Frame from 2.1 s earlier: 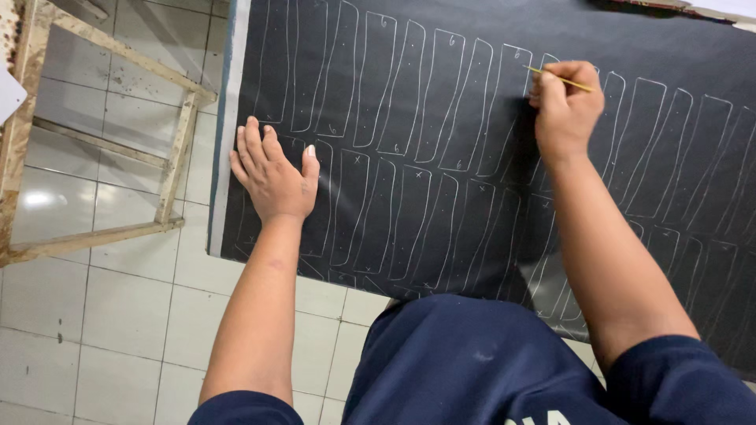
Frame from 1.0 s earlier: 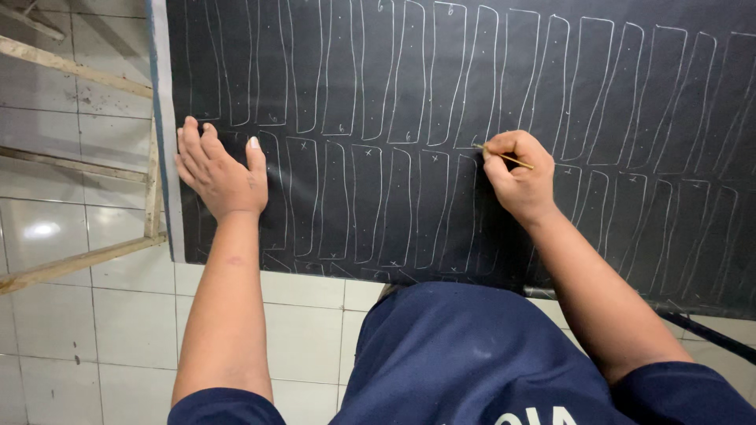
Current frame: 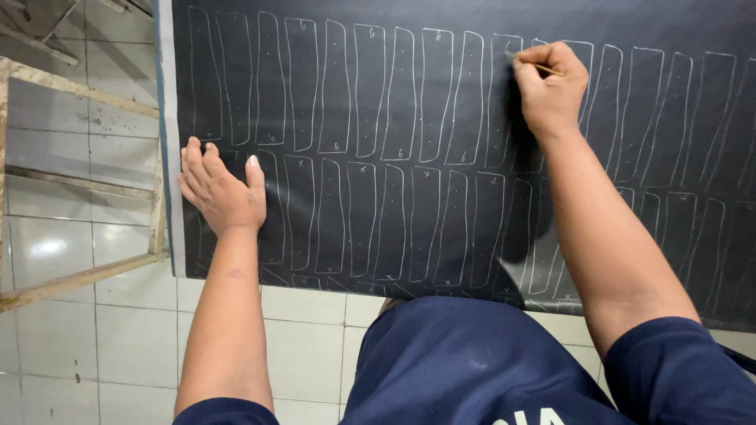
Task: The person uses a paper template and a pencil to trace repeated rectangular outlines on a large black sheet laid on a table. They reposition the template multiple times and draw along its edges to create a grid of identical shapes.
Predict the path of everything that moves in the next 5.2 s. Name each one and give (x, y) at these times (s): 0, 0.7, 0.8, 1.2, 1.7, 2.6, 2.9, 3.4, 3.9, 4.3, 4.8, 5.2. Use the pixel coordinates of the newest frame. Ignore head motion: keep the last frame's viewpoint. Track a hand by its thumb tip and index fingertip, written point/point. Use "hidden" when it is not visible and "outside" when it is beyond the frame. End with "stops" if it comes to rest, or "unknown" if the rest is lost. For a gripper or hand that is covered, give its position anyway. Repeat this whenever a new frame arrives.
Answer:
thin yellow pencil: (537, 66) (558, 174) (552, 179) (579, 150) (608, 62) (603, 188) (598, 194) (652, 105) (650, 78) (677, 160) (654, 206) (696, 153)
left hand: (253, 157)/(207, 140) (248, 156)/(202, 137) (247, 154)/(200, 136) (365, 129)/(339, 92) (434, 114)/(399, 81) (423, 110)/(389, 76) (418, 107)/(384, 75) (417, 107)/(382, 75) (415, 109)/(381, 77) (412, 107)/(378, 74) stops
right hand: (516, 47)/(521, 49) (541, 169)/(547, 167) (536, 172)/(540, 171) (562, 140)/(568, 141) (588, 43)/(592, 42) (589, 184)/(595, 181) (584, 187)/(588, 185) (637, 96)/(641, 93) (634, 70)/(638, 69) (657, 152)/(662, 150) (638, 197)/(642, 194) (681, 143)/(687, 142)

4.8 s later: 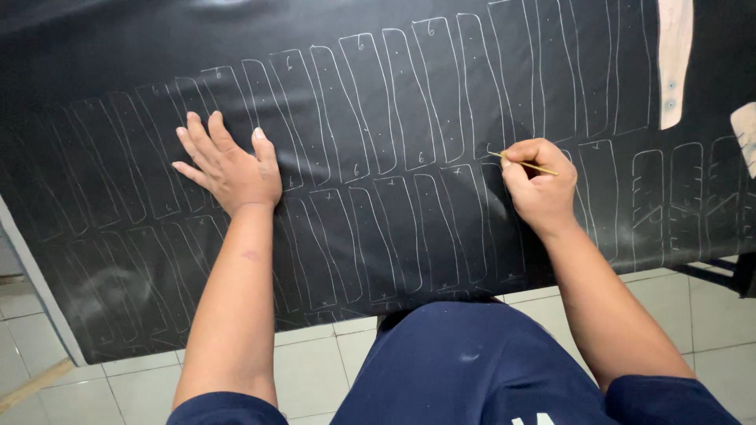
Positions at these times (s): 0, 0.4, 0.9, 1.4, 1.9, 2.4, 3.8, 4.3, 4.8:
thin yellow pencil: (524, 164) (547, 99) (546, 19) (598, 111) (587, 155) (622, 49) (660, 140) (738, 107) (596, 101)
long tapered paper template: (675, 59) (675, 59) (675, 59) (675, 59) (675, 59) (675, 59) (675, 59) (671, 61) (574, 62)
right hand: (508, 159)/(510, 156) (530, 93)/(536, 90) (528, 12)/(533, 10) (581, 101)/(585, 96) (569, 146)/(573, 142) (604, 33)/(609, 30) (640, 130)/(649, 130) (706, 112)/(701, 99) (581, 116)/(595, 96)

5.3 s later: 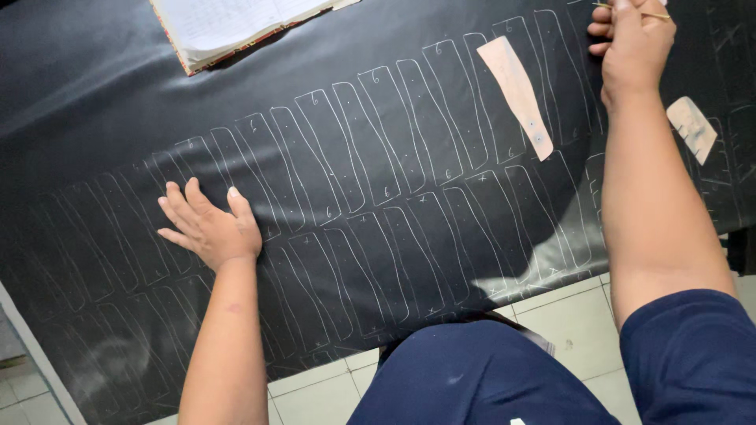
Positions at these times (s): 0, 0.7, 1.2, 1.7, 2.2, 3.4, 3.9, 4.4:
thin yellow pencil: (638, 12) (646, 18) (496, 179) (513, 148) (489, 189) (485, 224) (476, 228) (476, 236)
left hand: (236, 192)/(189, 179) (236, 189)/(187, 178) (259, 176)/(210, 165) (278, 190)/(237, 166) (198, 233)/(165, 222) (268, 189)/(247, 167) (322, 182)/(303, 153) (364, 184)/(351, 151)
right hand: outside outside (489, 196)/(490, 171) (487, 184)/(508, 136) (478, 193)/(488, 178) (472, 233)/(481, 202) (464, 237)/(473, 205) (463, 248)/(470, 219)

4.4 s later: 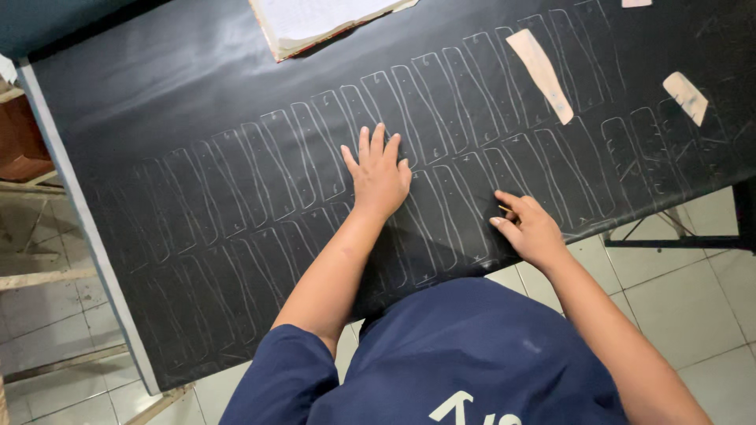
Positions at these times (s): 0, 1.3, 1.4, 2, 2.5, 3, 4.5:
thin yellow pencil: (507, 210) (595, 191) (595, 191) (537, 112) (555, 89) (567, 85) (586, 98)
long tapered paper template: (542, 76) (542, 76) (542, 76) (539, 71) (533, 70) (537, 74) (561, 86)
left hand: (405, 165)/(395, 136) (518, 140)/(511, 113) (528, 142)/(523, 111) (518, 156)/(505, 121) (521, 161)/(506, 127) (517, 159)/(503, 124) (516, 154)/(500, 121)
right hand: (496, 221)/(500, 196) (594, 201)/(585, 191) (593, 199)/(585, 189) (526, 133)/(543, 101) (540, 109)/(554, 90) (549, 104)/(563, 95) (575, 117)/(583, 100)

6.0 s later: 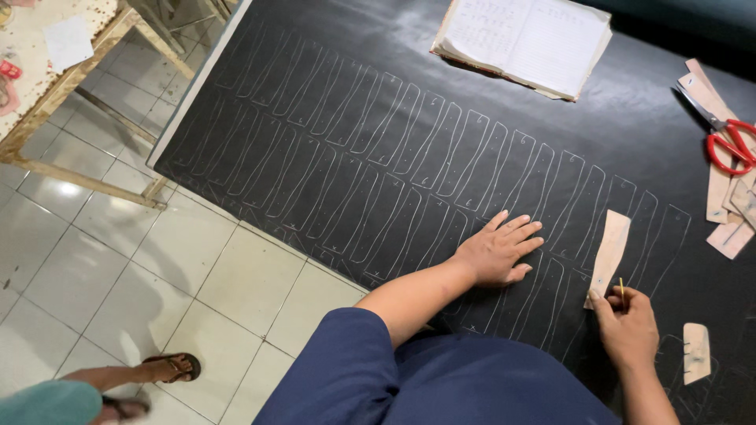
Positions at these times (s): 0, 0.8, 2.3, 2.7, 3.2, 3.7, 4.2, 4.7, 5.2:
thin yellow pencil: (621, 290) (587, 279) (704, 330) (655, 238) (696, 243) (666, 310) (661, 288) (733, 289) (667, 276)
long tapered paper template: (608, 257) (597, 251) (618, 287) (618, 287) (618, 287) (653, 299) (646, 296) (743, 284) (668, 269)
short rounded paper template: (696, 353) (696, 353) outside outside stops
pile of paper templates: (730, 171) (730, 171) (730, 171) outside outside stops
left hand: (527, 271)/(540, 238) (576, 303)/(596, 283) (531, 287)/(531, 249) (532, 293)/(533, 254) (538, 294)/(538, 256) (614, 316)/(630, 279) (608, 303)/(616, 264) (598, 295)/(607, 267) (610, 294)/(621, 261)
right hand: (593, 293)/(620, 291) (556, 288)/(587, 282) (692, 331)/(700, 327) (652, 245)/(659, 231) (707, 236)/(707, 221) (648, 306)/(642, 296) (645, 288)/(638, 287) (735, 291)/(723, 285) (653, 283)/(666, 277)

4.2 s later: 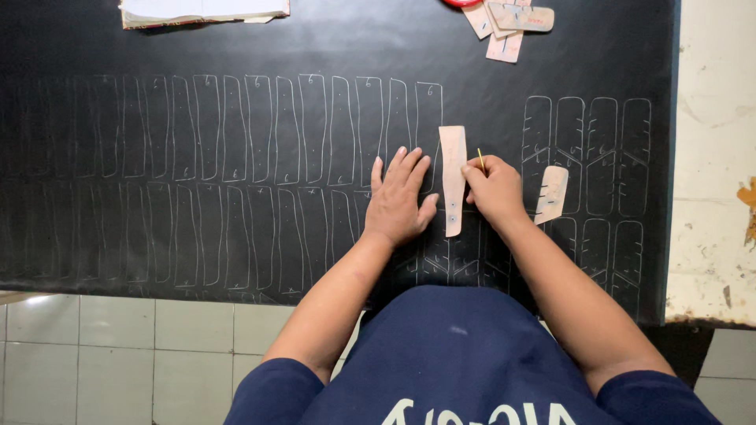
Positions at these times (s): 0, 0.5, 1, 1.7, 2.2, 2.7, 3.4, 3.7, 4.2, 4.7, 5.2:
thin yellow pencil: (481, 161) (504, 141) (481, 146) (477, 167) (477, 168) (477, 168) (477, 168) (476, 168) (474, 169) (459, 163) (443, 186)
long tapered paper template: (454, 179) (480, 141) (461, 145) stops
left hand: (435, 199)/(427, 159) (427, 195)/(424, 165) (436, 189)/(432, 153) (433, 179)/(444, 157) (435, 179)/(444, 156) (439, 187)/(444, 158) (439, 181)/(445, 155) (442, 196)/(444, 158) (442, 193)/(449, 161) (479, 204)/(461, 190) (479, 226)/(477, 226)
right hand: (466, 167)/(465, 169) (505, 143)/(495, 141) (470, 160)/(483, 147) (468, 193)/(472, 161) (467, 193)/(471, 160) (467, 193)/(469, 160) (466, 192)/(470, 159) (466, 193)/(470, 160) (466, 193)/(471, 162) (455, 161)/(455, 161) (437, 183)/(440, 180)

